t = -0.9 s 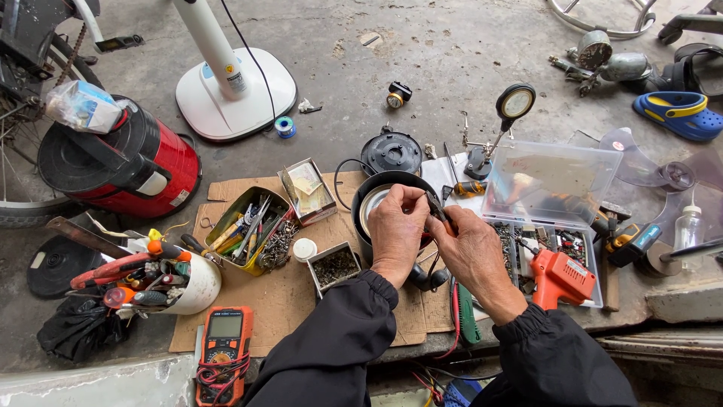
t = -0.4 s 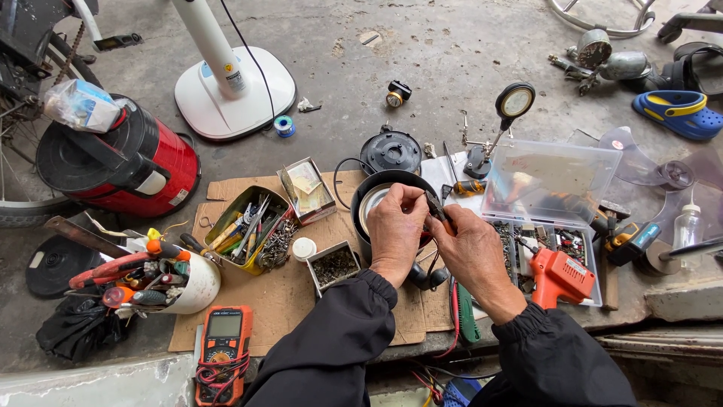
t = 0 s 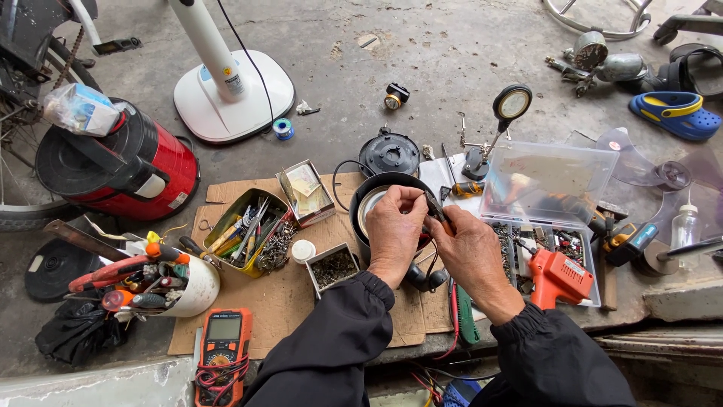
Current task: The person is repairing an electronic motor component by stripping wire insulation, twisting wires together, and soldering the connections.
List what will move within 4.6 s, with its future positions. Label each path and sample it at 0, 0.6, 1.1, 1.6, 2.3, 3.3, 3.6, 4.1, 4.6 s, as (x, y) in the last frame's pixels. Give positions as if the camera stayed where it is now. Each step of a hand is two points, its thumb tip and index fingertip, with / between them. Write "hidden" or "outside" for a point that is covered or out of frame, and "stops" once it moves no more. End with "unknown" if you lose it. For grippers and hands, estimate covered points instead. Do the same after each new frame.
orange-handled cutting pliers: (442, 217) (443, 213) (446, 208) (442, 205) (478, 204) (446, 209) (440, 209) (448, 211) (455, 211)
right hand: (429, 223)/(439, 226) (430, 218)/(438, 226) (431, 195)/(429, 204) (424, 207)/(423, 200) (482, 191)/(464, 191) (442, 220)/(449, 203) (439, 221)/(447, 206) (442, 222)/(452, 207) (448, 224)/(459, 209)

